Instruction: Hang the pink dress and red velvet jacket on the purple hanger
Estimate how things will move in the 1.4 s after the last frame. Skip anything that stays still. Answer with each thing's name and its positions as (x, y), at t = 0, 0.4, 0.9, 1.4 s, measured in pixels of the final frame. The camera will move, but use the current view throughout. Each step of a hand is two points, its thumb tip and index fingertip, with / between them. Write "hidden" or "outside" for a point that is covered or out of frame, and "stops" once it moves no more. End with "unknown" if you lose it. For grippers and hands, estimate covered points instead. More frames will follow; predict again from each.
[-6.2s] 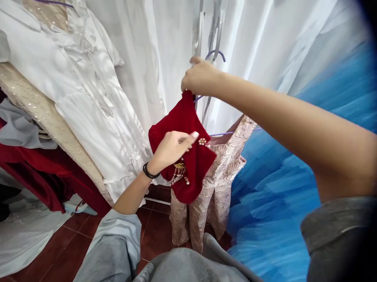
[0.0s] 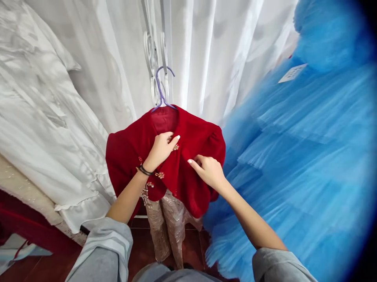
left hand: (177, 134)/(174, 141) (148, 115)/(148, 122) (160, 148)/(166, 139) (168, 135)/(166, 136)
right hand: (188, 160)/(195, 163) (179, 119)/(180, 105) (176, 158)/(181, 146) (169, 162)/(168, 161)

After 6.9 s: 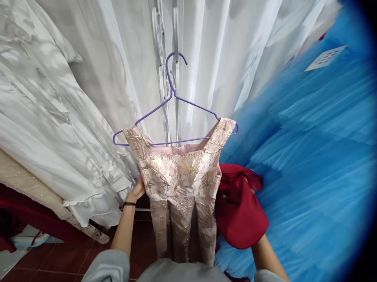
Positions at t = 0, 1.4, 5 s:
left hand: (149, 173)/(152, 174) (123, 168)/(114, 154) unknown

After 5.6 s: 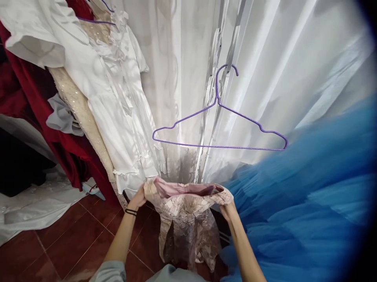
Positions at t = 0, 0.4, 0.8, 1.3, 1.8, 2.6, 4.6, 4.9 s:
red velvet jacket: hidden hidden hidden hidden hidden hidden (206, 233) (226, 222)
pink brocade dress: (188, 215) (185, 195) (199, 188) (221, 187) (213, 184) (206, 183) (198, 184) (198, 184)
right hand: (217, 191)/(215, 186) (238, 168)/(241, 158) (253, 173)/(255, 170) (272, 134)/(275, 130) (263, 143)/(271, 146) (256, 132)/(256, 134) (216, 206)/(216, 210) (236, 189)/(234, 183)

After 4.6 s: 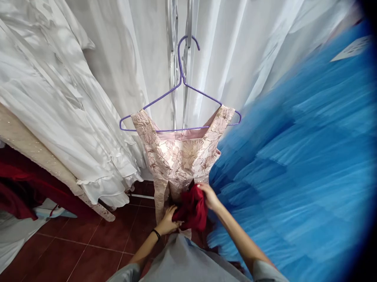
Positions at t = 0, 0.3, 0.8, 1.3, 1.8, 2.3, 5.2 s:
red velvet jacket: (192, 208) (206, 194) (178, 186) (110, 225) (105, 137) (159, 143) (173, 137)
left hand: (180, 224)/(178, 207) (188, 200)/(184, 192) (124, 175)/(121, 176) (77, 183)/(71, 179) (74, 120)/(75, 121) (160, 109)/(160, 111) (162, 105)/(160, 109)
right hand: (197, 183)/(197, 187) (211, 164)/(209, 159) (211, 160)/(212, 160) (117, 189)/(117, 189) (121, 90)/(119, 92) (153, 78)/(162, 81) (230, 95)/(233, 98)

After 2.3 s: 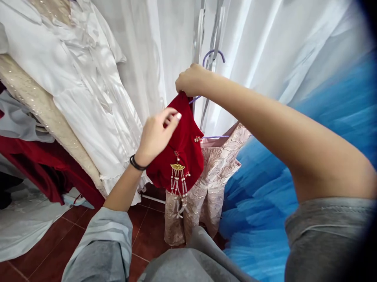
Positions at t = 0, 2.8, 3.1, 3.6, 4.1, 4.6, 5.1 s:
red velvet jacket: (178, 149) (191, 144) (183, 153) (189, 143) (198, 150) (204, 155) (200, 155)
pink brocade dress: (207, 182) (207, 182) (207, 182) (218, 193) (207, 236) stops
left hand: (183, 118)/(182, 119) (183, 113)/(180, 116) (216, 126)/(212, 124) (244, 127)/(236, 133) unknown
right hand: (177, 87)/(186, 91) (255, 105)/(258, 108) (244, 132)/(248, 131) (304, 108)/(295, 105) (224, 158)/(223, 155) (272, 146)/(266, 151) (230, 119)/(231, 102)

